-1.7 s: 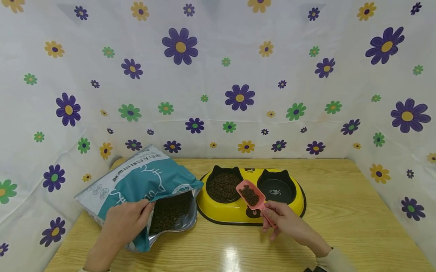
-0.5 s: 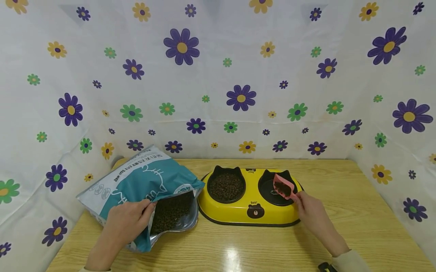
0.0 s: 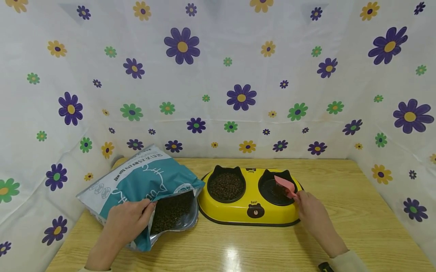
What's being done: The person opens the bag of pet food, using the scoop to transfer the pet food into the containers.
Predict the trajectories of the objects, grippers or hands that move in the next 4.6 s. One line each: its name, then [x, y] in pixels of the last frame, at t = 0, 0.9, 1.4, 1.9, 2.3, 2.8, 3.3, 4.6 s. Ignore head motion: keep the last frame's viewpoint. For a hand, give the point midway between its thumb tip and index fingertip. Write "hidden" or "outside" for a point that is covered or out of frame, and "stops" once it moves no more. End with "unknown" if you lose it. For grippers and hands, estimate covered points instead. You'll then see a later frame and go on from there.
pink plastic scoop: [287, 187] [289, 184] [261, 196] [217, 217] [199, 222] [193, 220] [185, 219] [180, 218]
right hand: [284, 196] [284, 193] [261, 205] [223, 221] [206, 224] [199, 218] [191, 214] [185, 220]

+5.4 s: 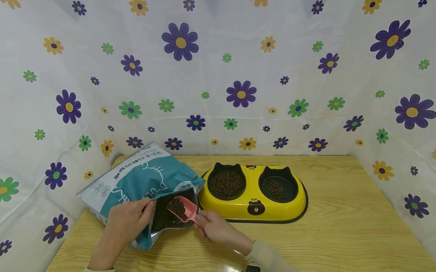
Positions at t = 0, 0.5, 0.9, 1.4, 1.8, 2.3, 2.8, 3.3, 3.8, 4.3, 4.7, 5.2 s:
pink plastic scoop: [184, 210] [183, 212] [191, 211] [227, 204] [253, 193] [283, 186] [290, 184] [291, 183] [292, 181] [288, 180] [259, 192] [224, 207]
right hand: [190, 216] [191, 220] [200, 220] [232, 214] [253, 204] [279, 197] [288, 193] [290, 192] [292, 189] [285, 190] [261, 199] [231, 211]

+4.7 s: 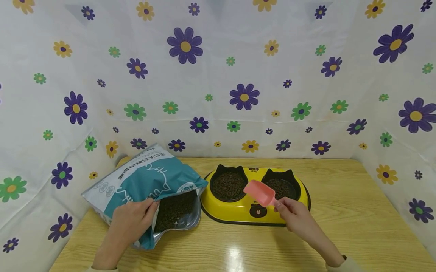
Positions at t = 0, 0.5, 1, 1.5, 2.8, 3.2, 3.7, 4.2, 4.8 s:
pink plastic scoop: [262, 194] [226, 209] [202, 212] [199, 209] [186, 215] [185, 215] [188, 214] [195, 207] [252, 191]
right hand: [264, 201] [233, 212] [208, 215] [200, 214] [189, 218] [188, 217] [194, 218] [203, 213] [253, 201]

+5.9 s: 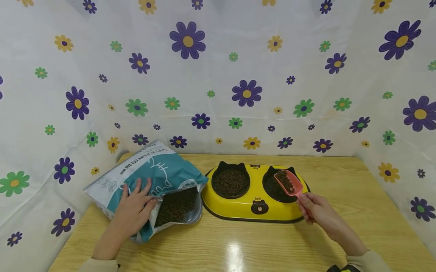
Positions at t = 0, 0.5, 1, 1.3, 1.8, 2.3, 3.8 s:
pink plastic scoop: [290, 184] [295, 186] [296, 185] [294, 185] [296, 182] [291, 183] [194, 204]
right hand: [286, 195] [291, 196] [291, 194] [291, 194] [294, 192] [288, 193] [199, 208]

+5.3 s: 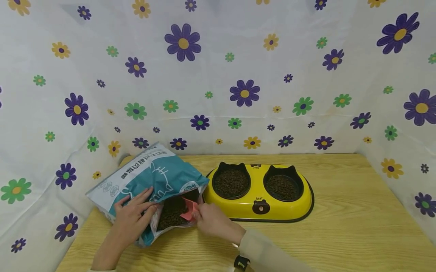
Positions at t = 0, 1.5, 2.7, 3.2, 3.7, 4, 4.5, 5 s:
pink plastic scoop: [190, 210] [188, 212] [223, 192] [270, 183] [292, 184] [292, 185] [294, 180] [295, 181]
right hand: [192, 212] [194, 218] [226, 202] [267, 193] [288, 195] [289, 195] [292, 192] [295, 191]

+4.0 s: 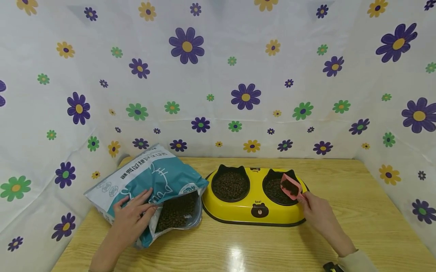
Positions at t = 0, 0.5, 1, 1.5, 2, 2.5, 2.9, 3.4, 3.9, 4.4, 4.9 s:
pink plastic scoop: [292, 188] [294, 184] [295, 184] [265, 192] [212, 210] [198, 209] [192, 202] [192, 205] [190, 213] stops
right hand: [288, 198] [291, 196] [294, 194] [264, 200] [218, 214] [198, 213] [198, 208] [191, 212] [190, 216] [188, 219] [191, 222]

